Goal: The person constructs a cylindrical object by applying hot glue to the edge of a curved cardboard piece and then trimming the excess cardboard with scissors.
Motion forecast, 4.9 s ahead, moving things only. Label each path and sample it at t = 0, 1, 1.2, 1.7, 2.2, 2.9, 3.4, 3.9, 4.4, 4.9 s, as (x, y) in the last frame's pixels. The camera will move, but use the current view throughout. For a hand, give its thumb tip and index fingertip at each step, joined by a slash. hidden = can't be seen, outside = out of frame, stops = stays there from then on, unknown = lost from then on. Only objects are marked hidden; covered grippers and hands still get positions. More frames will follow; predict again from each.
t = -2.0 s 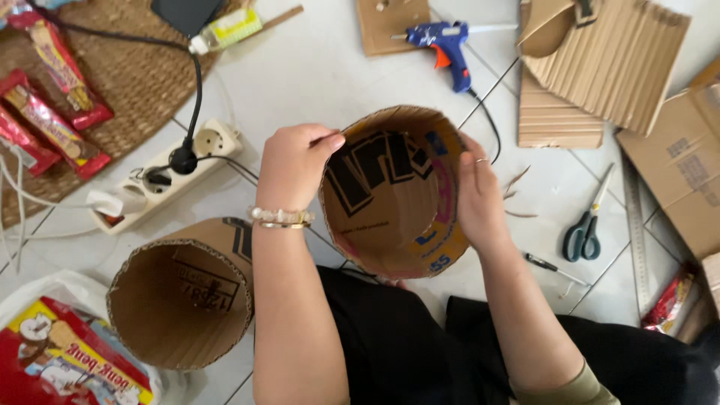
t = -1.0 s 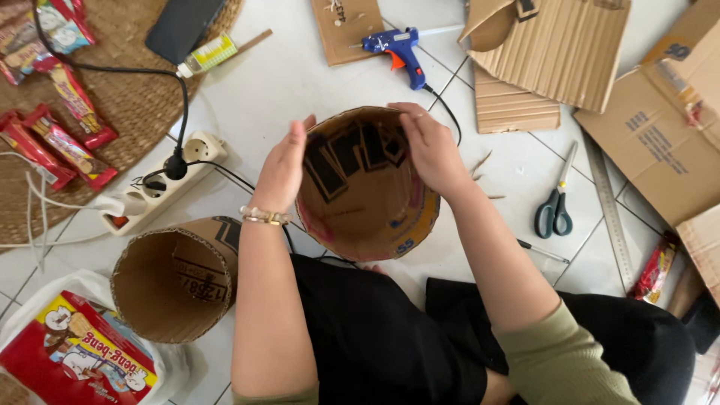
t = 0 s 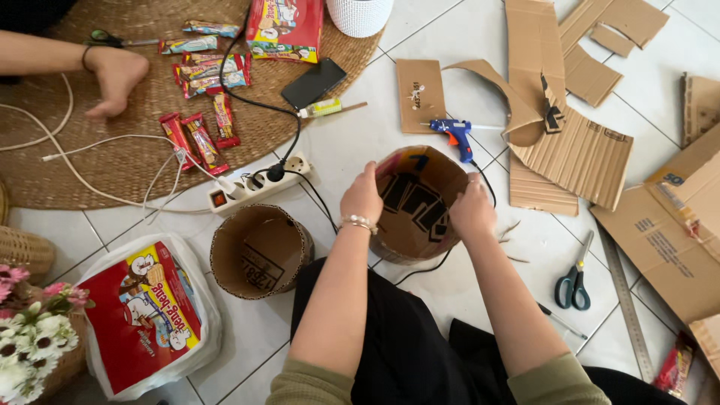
wide cardboard cylinder with colorful print inside: (416, 205) (416, 202) (418, 200) (421, 205) (407, 215) (415, 204) (457, 202) (519, 270) (536, 312) (538, 393)
left hand: (373, 200)/(376, 170) (368, 195)/(372, 176) (368, 194)/(376, 171) (376, 175)/(384, 156) (376, 192)/(372, 181) (376, 185)/(367, 187) (384, 181)/(387, 161) (401, 263)/(418, 238) outside/(465, 392) outside/(459, 339)
right hand: (466, 207)/(470, 186) (464, 208)/(473, 183) (469, 197)/(472, 189) (474, 212)/(476, 194) (444, 200)/(457, 190) (466, 200)/(469, 184) (519, 225)/(533, 208) (608, 338)/(637, 314) (640, 373)/(610, 321) outside/(588, 323)

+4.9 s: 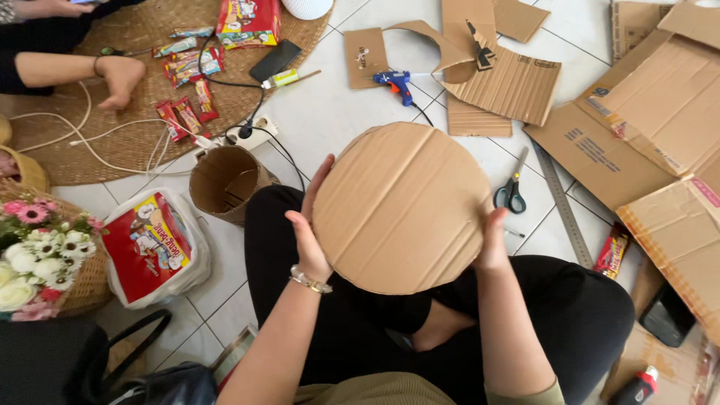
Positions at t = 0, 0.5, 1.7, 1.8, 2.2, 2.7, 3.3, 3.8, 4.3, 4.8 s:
wide cardboard cylinder with colorful print inside: (402, 208) (378, 229) (401, 326) (407, 324) (394, 249) (424, 229) (439, 145) (366, 127) (341, 117) (340, 122)
left hand: (288, 218)/(330, 167) (265, 221)/(327, 185) (335, 254)/(340, 241) (340, 252)/(347, 250) (359, 214)/(383, 216) (305, 188)/(326, 187) (309, 167)/(328, 161) (299, 126)/(311, 120) (291, 131)/(299, 125) (308, 135)/(299, 140)
right hand: (504, 213)/(469, 181) (449, 227)/(449, 186) (485, 277)/(440, 250) (504, 267)/(452, 248) (518, 235)/(485, 232) (536, 227)/(532, 228) (461, 225)/(464, 235) (401, 147)/(403, 138) (372, 129)/(389, 112) (369, 118)/(390, 105)

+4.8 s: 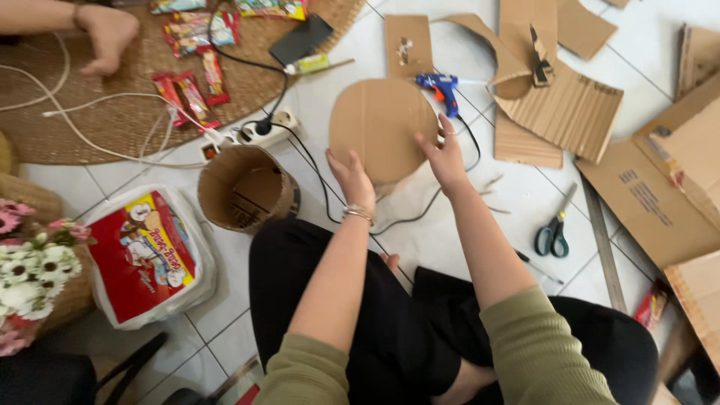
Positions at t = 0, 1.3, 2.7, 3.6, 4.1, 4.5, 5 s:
wide cardboard cylinder with colorful print inside: (382, 135) (438, 133) (448, 180) (465, 291) (468, 293) (472, 296) (479, 299)
left hand: (345, 149)/(330, 148) (409, 167)/(389, 120) (395, 148)/(403, 139) (444, 208)/(430, 216) (429, 192)/(439, 215) (444, 212)/(475, 239) (455, 244)/(462, 229)
right hand: (418, 136)/(441, 121) (463, 185)/(501, 136) (492, 193)/(523, 158) (483, 267)/(478, 237) (485, 263)/(477, 239) (484, 263)/(475, 236) (496, 298)/(495, 256)

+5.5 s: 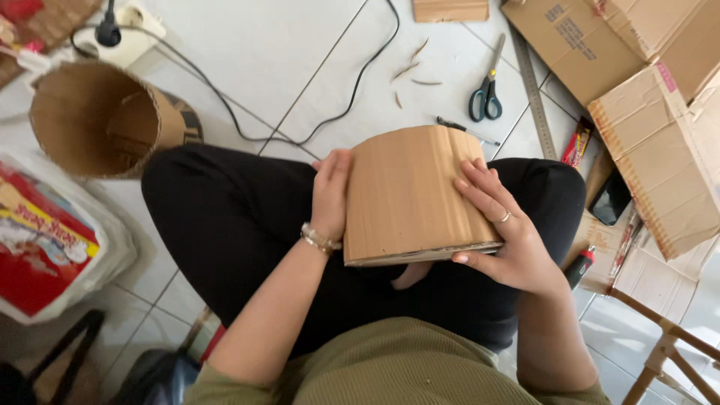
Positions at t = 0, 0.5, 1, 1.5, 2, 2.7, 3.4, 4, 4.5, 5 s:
wide cardboard cylinder with colorful print inside: (416, 196) (426, 195) (424, 165) (456, 184) (442, 185) (472, 187) (472, 181) (465, 195) (455, 208) (448, 208)
left hand: (345, 157)/(362, 163) (365, 154)/(365, 165) (329, 118)/(355, 126) (358, 119)/(373, 134) (354, 125)/(360, 138) (367, 248)/(353, 208) (352, 269)/(336, 260) (367, 262)/(326, 245) (344, 258)/(328, 259) (356, 231)/(339, 153)
right hand: (447, 267)/(456, 187) (477, 275)/(492, 186) (563, 190)/(525, 123) (507, 194)/(489, 158) (514, 177)/(495, 149) (557, 264)/(564, 222) (554, 244)/(556, 265) (527, 259)/(526, 275) (523, 260)/(523, 270) (510, 268)/(515, 281)

